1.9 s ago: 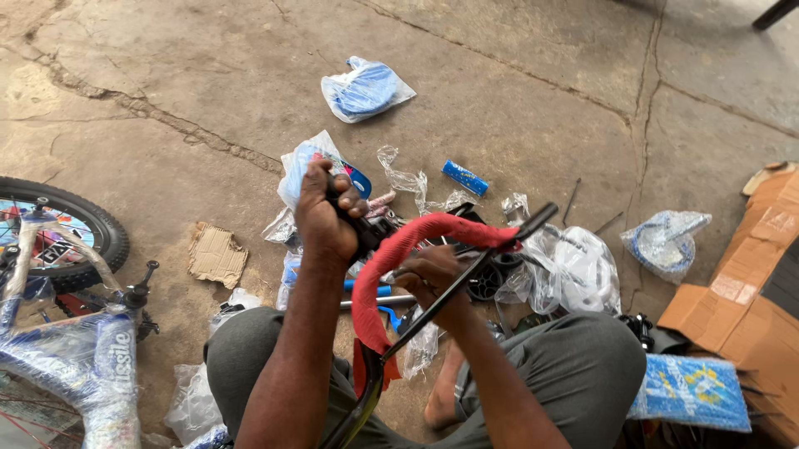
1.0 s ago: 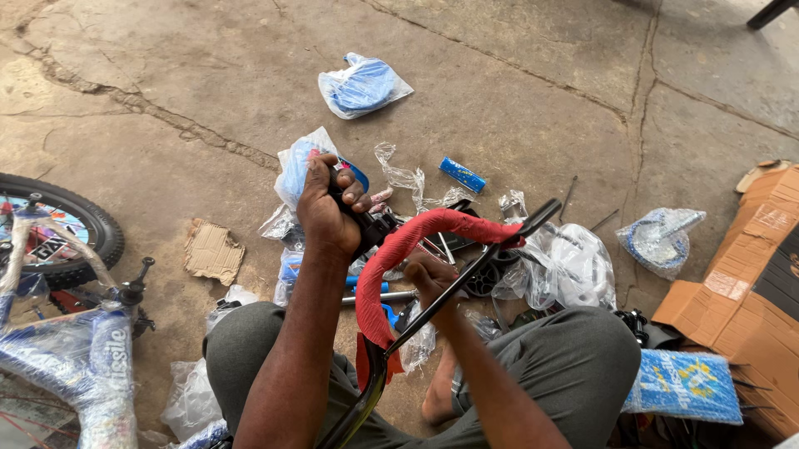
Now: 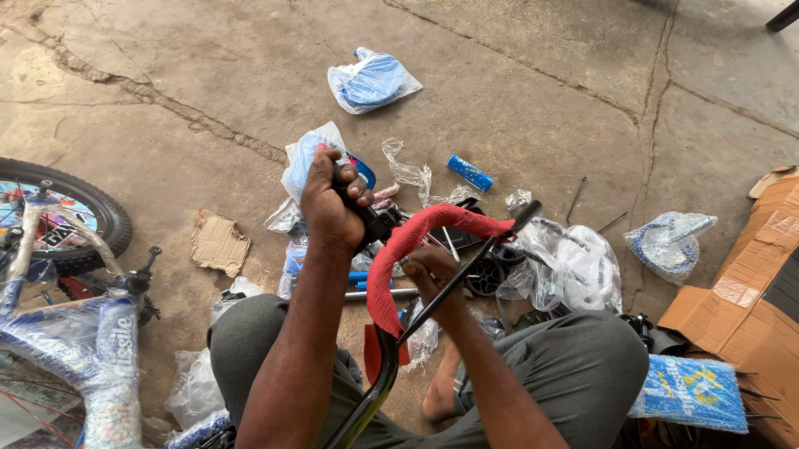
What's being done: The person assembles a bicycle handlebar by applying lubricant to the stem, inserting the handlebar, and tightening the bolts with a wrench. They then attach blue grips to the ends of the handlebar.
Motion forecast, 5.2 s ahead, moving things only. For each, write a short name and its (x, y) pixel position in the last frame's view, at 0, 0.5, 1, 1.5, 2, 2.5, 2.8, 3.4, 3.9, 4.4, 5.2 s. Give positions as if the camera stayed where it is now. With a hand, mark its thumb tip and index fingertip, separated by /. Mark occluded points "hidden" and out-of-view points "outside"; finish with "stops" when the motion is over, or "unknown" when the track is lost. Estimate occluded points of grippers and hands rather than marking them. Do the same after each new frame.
black handlebar with red padding: (402, 239) (403, 235) (405, 239) (407, 244) (407, 245) (410, 245) (407, 245) (405, 241) (408, 244) (416, 241) (417, 246)
thin hex wrench: (407, 262) (386, 294) (364, 329) hidden hidden hidden (359, 333) (414, 264) (356, 330) (379, 289) (419, 221)
left hand: (315, 155)/(334, 157) (311, 154)/(330, 155) (316, 154)/(337, 154) (323, 153)/(345, 154) (325, 153)/(346, 152) (325, 153)/(347, 152) (321, 154)/(343, 152) (321, 153)/(343, 152) (319, 153)/(342, 151) (329, 150)/(350, 149) (304, 152)/(341, 167)
right hand: (405, 269)/(407, 270) (411, 266)/(392, 275) (413, 263)/(392, 273) (417, 259)/(403, 264) (410, 267)/(412, 265) (414, 268)/(411, 268) (410, 267)/(393, 274) (406, 270)/(410, 261) (411, 267)/(396, 277) (435, 248)/(416, 250) (419, 264)/(415, 259)

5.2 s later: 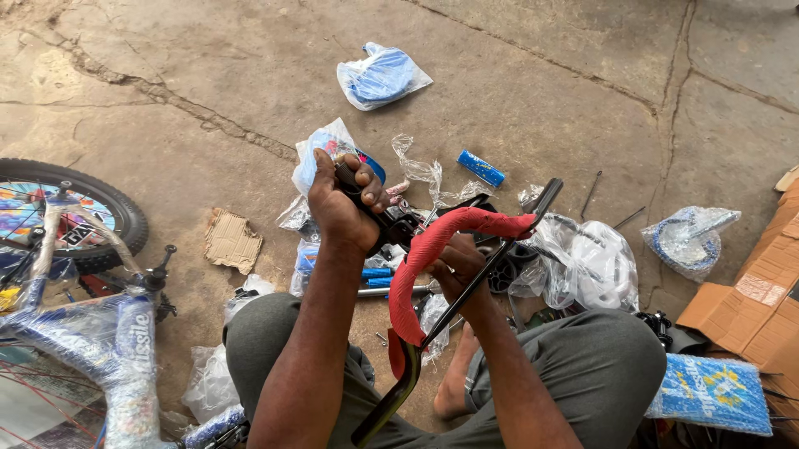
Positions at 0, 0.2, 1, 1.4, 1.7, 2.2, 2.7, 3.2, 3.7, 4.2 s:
black handlebar with red padding: (427, 246) (434, 252) (432, 261) (481, 297) (451, 263) (421, 234) (422, 236) (431, 238) stops
thin hex wrench: (428, 220) (464, 251) (469, 244) (471, 240) hidden hidden hidden hidden hidden hidden
left hand: (312, 151)/(350, 166) (329, 151)/(359, 167) (340, 206)/(369, 208) (393, 174)/(427, 189) (364, 173)/(400, 187) (332, 170)/(361, 183) (346, 181)/(371, 191) (350, 178)/(380, 185) (386, 179)/(381, 188) (385, 179)/(383, 186)
right hand: (429, 263)/(425, 259) (425, 258)/(422, 254) (433, 250)/(427, 248) (489, 294)/(487, 286) (455, 277)/(455, 266) (417, 229)/(409, 226) (420, 214)/(411, 213) (429, 221)/(419, 221) stops

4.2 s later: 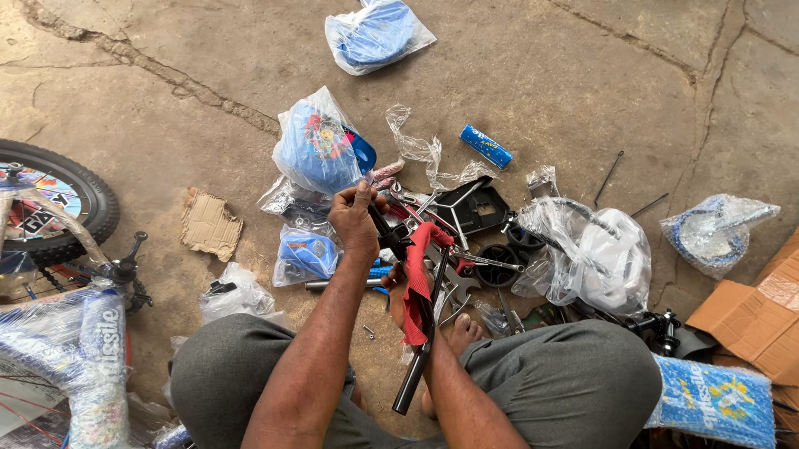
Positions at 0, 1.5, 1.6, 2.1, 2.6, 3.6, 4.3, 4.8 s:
black handlebar with red padding: (418, 253) (427, 265) (426, 264) (435, 263) (444, 262) (461, 274) (432, 262) (419, 213)
left hand: (362, 180)/(361, 186) (349, 189)/(374, 188) (357, 188)/(377, 188) (381, 190)/(383, 183) (364, 198)/(366, 180) (345, 196)/(363, 188) (285, 182)/(322, 191) (327, 188)/(312, 177)
right hand: (415, 234)/(403, 236) (429, 246)/(415, 252) (428, 245)/(415, 253) (445, 245)/(433, 252) (451, 262)/(438, 266) (462, 279)/(454, 271) (530, 271)/(469, 262) (483, 240)/(476, 221)

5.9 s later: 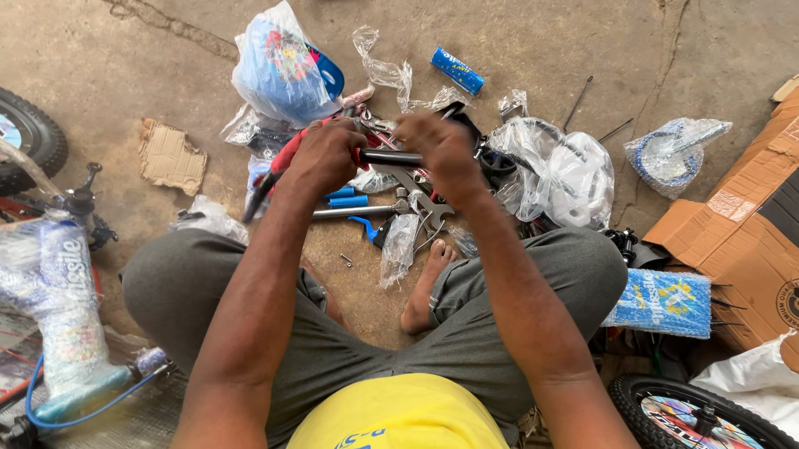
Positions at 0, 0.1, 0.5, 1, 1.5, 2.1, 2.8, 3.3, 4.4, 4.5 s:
black handlebar with red padding: (300, 150) (298, 153) (294, 175) (300, 159) (288, 164) (286, 174) (287, 169) (287, 172) (293, 164) (292, 161)
blue brake lever: (370, 229) (370, 229) (370, 229) (370, 229) (367, 225) (449, 113) (426, 109) (402, 173) (358, 210) (360, 213)
small clear plastic bag: (398, 249) (398, 249) (398, 249) (398, 249) (398, 249) (412, 196) (336, 254) stops
left hand: (363, 154)/(371, 155) (365, 156)/(369, 153) (354, 178)/(355, 174) (358, 179)/(359, 175) (354, 169)/(357, 165) (364, 174)/(357, 163) (360, 167)/(359, 162) (352, 181)/(357, 175) (357, 188)/(358, 179) (357, 186)/(358, 177)
right hand: (411, 128)/(401, 130) (381, 150)/(378, 145) (364, 138)/(362, 142) (358, 181)/(360, 177) (368, 216)/(365, 214) (433, 169)/(435, 135) (413, 141)/(402, 134) (368, 171)/(383, 136) (335, 201)/(337, 181) (343, 201)/(343, 184)

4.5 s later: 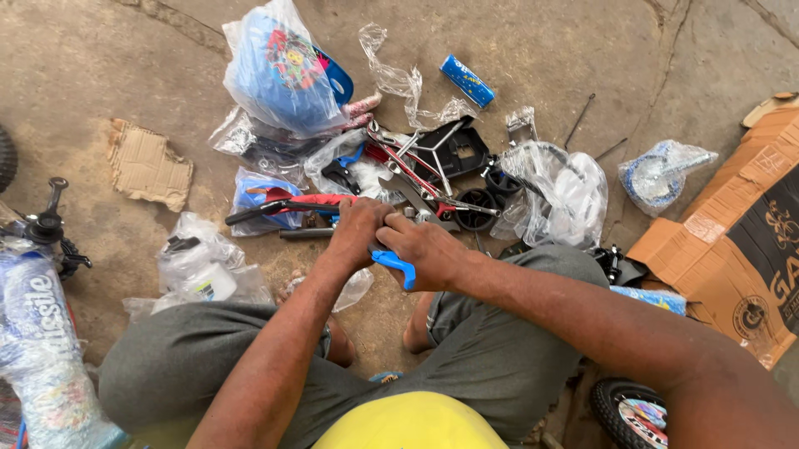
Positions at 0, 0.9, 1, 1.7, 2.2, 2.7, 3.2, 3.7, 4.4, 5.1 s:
black handlebar with red padding: (320, 205) (311, 205) (306, 202) (322, 213) (351, 217) (350, 210) (341, 229) (359, 218) (366, 225) (359, 228)
blue brake lever: (395, 263) (435, 231) (433, 226) (460, 269) (479, 263) (459, 236) (473, 190) (477, 223) (472, 217) (463, 231)
left hand: (391, 233)/(391, 222) (392, 236)/(395, 224) (390, 234)/(392, 227) (389, 232)/(383, 225) (417, 230)/(412, 232) (414, 221)/(407, 222) (412, 208)/(408, 208) (439, 224)/(428, 225) (446, 226)/(439, 227) (435, 226)/(431, 228)
right hand: (389, 263)/(389, 246) (387, 229)/(388, 241) (387, 235)/(387, 234) (418, 278)/(440, 269) (446, 269)/(446, 246) (422, 257)/(422, 226) (486, 188)/(464, 193) (480, 265)/(468, 203) (453, 222)/(481, 211) (429, 204)/(466, 202)

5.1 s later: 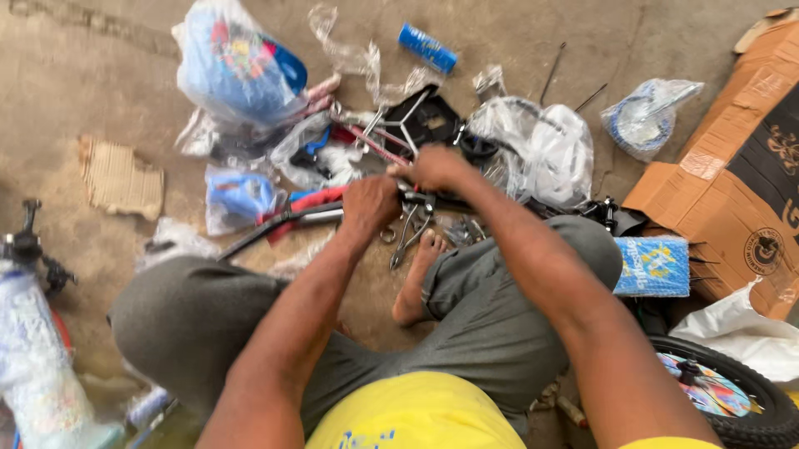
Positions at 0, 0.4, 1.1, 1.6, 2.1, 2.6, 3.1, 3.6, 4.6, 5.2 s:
black handlebar with red padding: (315, 205) (312, 209) (305, 207) (303, 197) (295, 200) (285, 178) (266, 192) (253, 191) (198, 198) (221, 194)
blue brake lever: (422, 193) (418, 190) (412, 182) (407, 194) (409, 187) (420, 147) (321, 112) (343, 96) (327, 84) (385, 118)
blue handlebar grip: (319, 212) (319, 212) (319, 212) (319, 212) (319, 212) (319, 212) (316, 204) (314, 195) (494, 193) (486, 199)
left hand: (392, 192)/(389, 195) (393, 188)/(385, 193) (384, 187)/(379, 188) (381, 186)/(374, 188) (375, 189)/(370, 192) (372, 170)/(367, 166) (319, 146)/(315, 135) (318, 146)/(317, 142) (302, 154)/(299, 142) (328, 164)/(322, 159)
right hand: (378, 169)/(420, 163) (368, 153)/(407, 156) (376, 151)/(390, 147) (387, 166)/(397, 165) (384, 160)/(388, 161) (415, 112)/(413, 111) (316, 194)/(328, 177) (302, 203)/(307, 183) (433, 178)/(427, 132) (438, 205)/(445, 176)

